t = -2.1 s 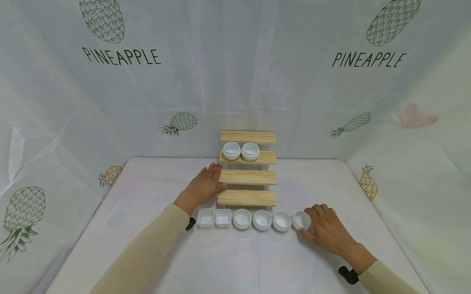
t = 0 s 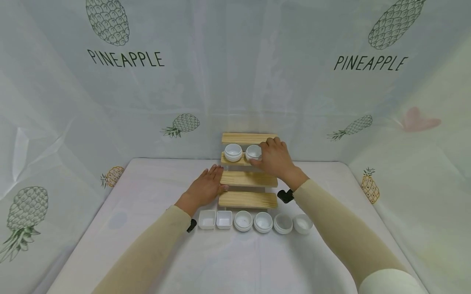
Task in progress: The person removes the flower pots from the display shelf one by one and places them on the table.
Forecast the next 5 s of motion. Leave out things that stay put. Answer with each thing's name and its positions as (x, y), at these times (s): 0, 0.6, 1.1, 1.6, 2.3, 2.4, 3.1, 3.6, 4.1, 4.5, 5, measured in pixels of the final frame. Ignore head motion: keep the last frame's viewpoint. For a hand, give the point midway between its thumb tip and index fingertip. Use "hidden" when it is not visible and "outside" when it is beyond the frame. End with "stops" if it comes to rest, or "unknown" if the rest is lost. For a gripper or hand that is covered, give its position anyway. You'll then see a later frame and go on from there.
round white flower pot: (254, 153) (263, 156) (268, 163) (285, 178) (319, 206) (322, 210) (324, 220) stops
right hand: (257, 156) (268, 158) (274, 166) (291, 182) (325, 212) (328, 215) (331, 226) (330, 227) (323, 211) (293, 181) (257, 165)

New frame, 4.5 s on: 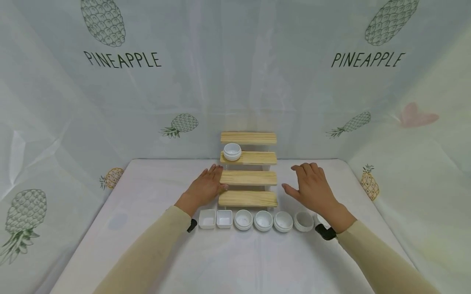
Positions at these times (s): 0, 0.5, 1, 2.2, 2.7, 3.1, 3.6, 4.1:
round white flower pot: (232, 151) (232, 151) (232, 151) (232, 154) (239, 157) (249, 160) (268, 175) (292, 185)
right hand: (292, 180) (256, 164) (239, 157) (236, 158) (243, 159) (254, 163) (273, 177) (298, 188)

